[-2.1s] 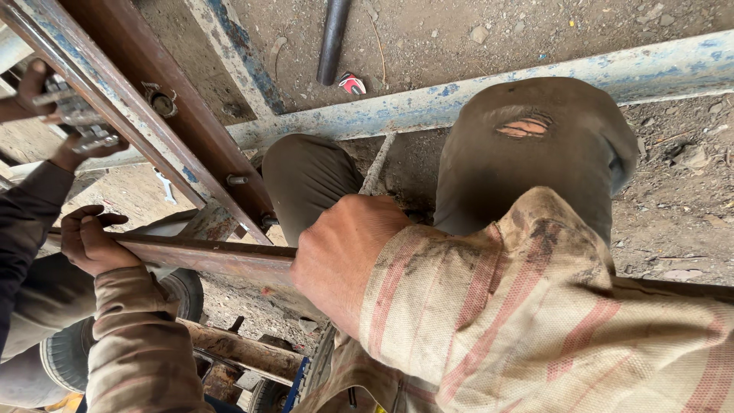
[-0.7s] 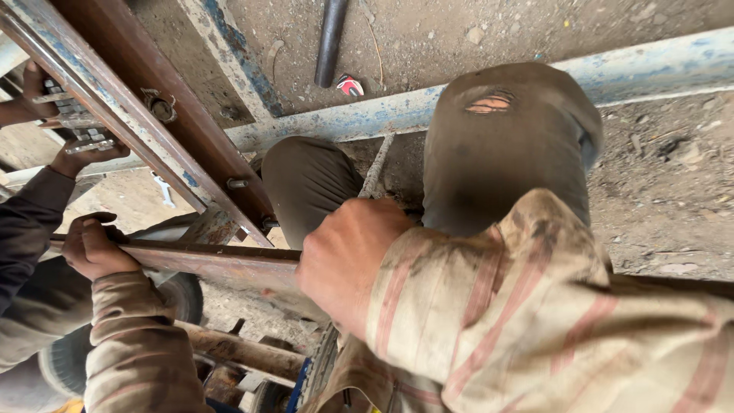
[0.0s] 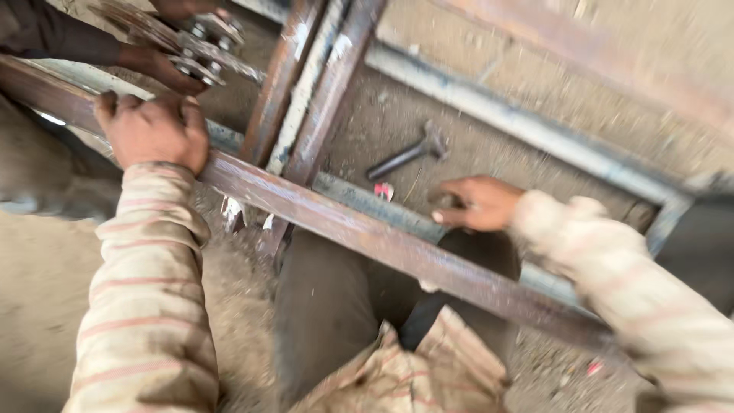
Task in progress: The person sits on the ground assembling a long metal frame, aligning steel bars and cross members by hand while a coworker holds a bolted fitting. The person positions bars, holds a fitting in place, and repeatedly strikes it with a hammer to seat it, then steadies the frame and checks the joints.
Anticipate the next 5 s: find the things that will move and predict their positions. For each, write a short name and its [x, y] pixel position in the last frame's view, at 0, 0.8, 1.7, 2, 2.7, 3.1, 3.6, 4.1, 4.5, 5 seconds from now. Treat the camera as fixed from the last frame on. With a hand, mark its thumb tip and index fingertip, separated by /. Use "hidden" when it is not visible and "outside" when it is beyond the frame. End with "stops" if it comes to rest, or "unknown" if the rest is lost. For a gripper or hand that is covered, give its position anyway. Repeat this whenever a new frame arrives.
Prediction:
steel hammer with dark handle: [411, 153] [427, 151] [457, 180] [457, 179] [467, 195] [454, 149] [448, 18] outside [325, 71] [720, 88]
left hand: [184, 110]/[184, 106] [205, 96]/[196, 105] [204, 96]/[201, 109] [205, 95]/[199, 107] [205, 95]/[201, 107] [202, 94]/[184, 89] [196, 94]/[166, 76] [192, 95]/[155, 67] stops
right hand: [428, 216]/[424, 198] [401, 161]/[409, 160] [467, 192]/[463, 177] [468, 190]/[463, 173] [474, 209]/[475, 204] [456, 173]/[463, 166] [359, 72]/[374, 46] [383, 18]/[371, 21] [353, 109]/[367, 107] [496, 100]/[458, 71]

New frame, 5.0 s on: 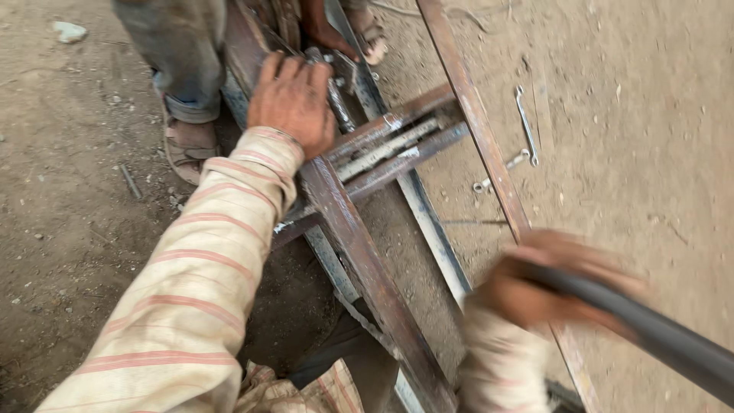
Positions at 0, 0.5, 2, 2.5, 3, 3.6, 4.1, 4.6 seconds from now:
steel hammer with dark handle: [665, 338] [659, 238] hidden [455, 339] [447, 344] [441, 343] [446, 346] hidden
left hand: [322, 108]/[318, 73] [322, 110]/[318, 77] [319, 127]/[282, 130] [352, 190]/[317, 183] [350, 190]/[312, 182] stops
right hand: [576, 287]/[559, 260] [580, 248]/[569, 227] unknown

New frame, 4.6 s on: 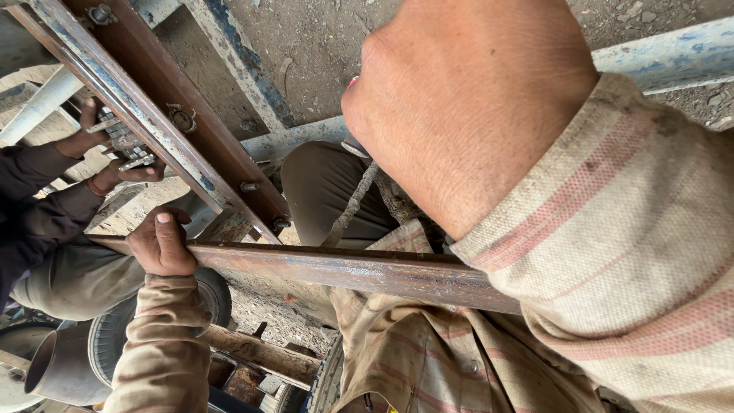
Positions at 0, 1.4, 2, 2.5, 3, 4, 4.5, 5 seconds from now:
steel hammer with dark handle: hidden [83, 169] outside outside [135, 101] outside [391, 30] [391, 30]
left hand: [160, 212]/[186, 218] [132, 242]/[101, 229] [132, 247]/[85, 243] [125, 250]/[74, 249] [133, 238]/[90, 236] [152, 210]/[122, 196] [132, 206]/[120, 198] [140, 184]/[133, 181]
right hand: [437, 99]/[425, 110] [153, 200]/[175, 155] outside outside/[40, 242] [161, 134]/[197, 101] [437, 15]/outside outside outside

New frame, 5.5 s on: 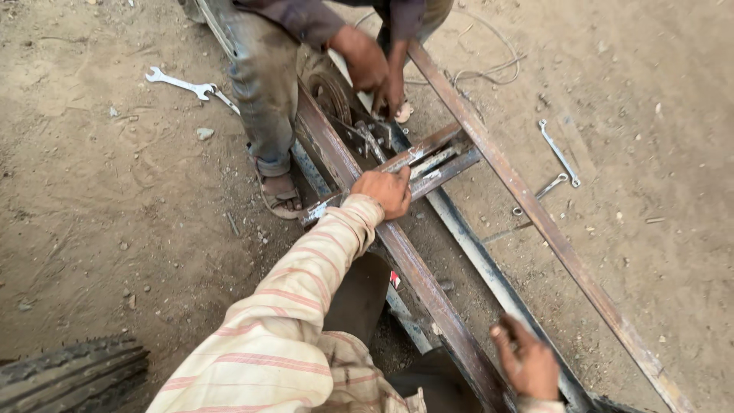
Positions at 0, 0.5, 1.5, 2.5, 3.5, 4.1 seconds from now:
left hand: [405, 189]/[398, 178] [401, 192]/[395, 183] [394, 194]/[397, 181] [388, 183]/[381, 176] [387, 184]/[381, 176] [384, 194]/[380, 179]
right hand: [496, 329]/[502, 316] [481, 337]/[488, 337] [463, 346]/[475, 351] [429, 241]/[443, 226] [397, 204]/[408, 191] [394, 206]/[410, 189]

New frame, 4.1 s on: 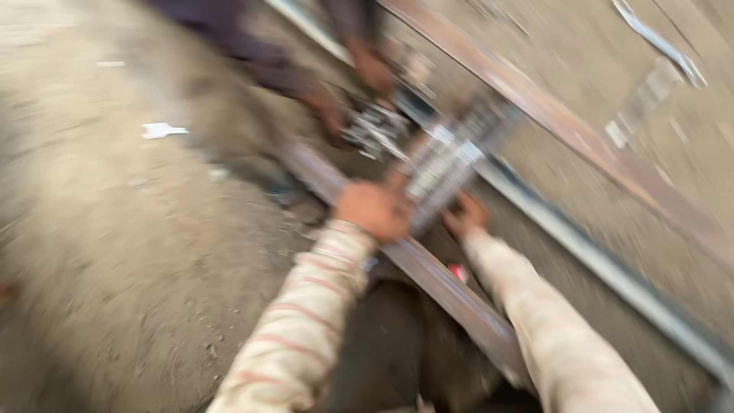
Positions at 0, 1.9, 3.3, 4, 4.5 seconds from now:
left hand: [408, 204]/[399, 184] [404, 188]/[397, 170] [406, 190]/[393, 182] [406, 190]/[394, 183] [401, 199]/[394, 180]
right hand: [430, 200]/[444, 173] [615, 225]/[641, 212] [582, 261]/[599, 235] [583, 265]/[597, 241] [593, 292]/[606, 266]

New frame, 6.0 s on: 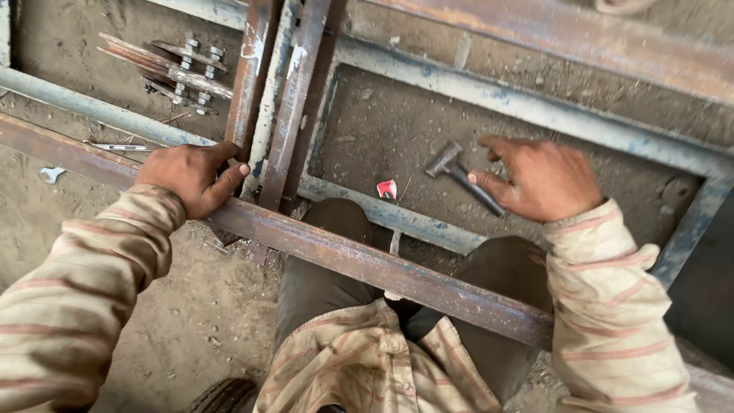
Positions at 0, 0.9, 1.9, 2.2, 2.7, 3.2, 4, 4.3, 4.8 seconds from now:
left hand: [243, 169]/[236, 157] [237, 174]/[232, 152] [241, 167]/[237, 145] [250, 161]/[242, 141] [243, 158]/[235, 145] stops
right hand: [470, 179]/[483, 141] [461, 195]/[454, 167] [451, 200]/[453, 177] [456, 191]/[454, 170] [472, 158]/[475, 141] [475, 151]/[478, 134] stops

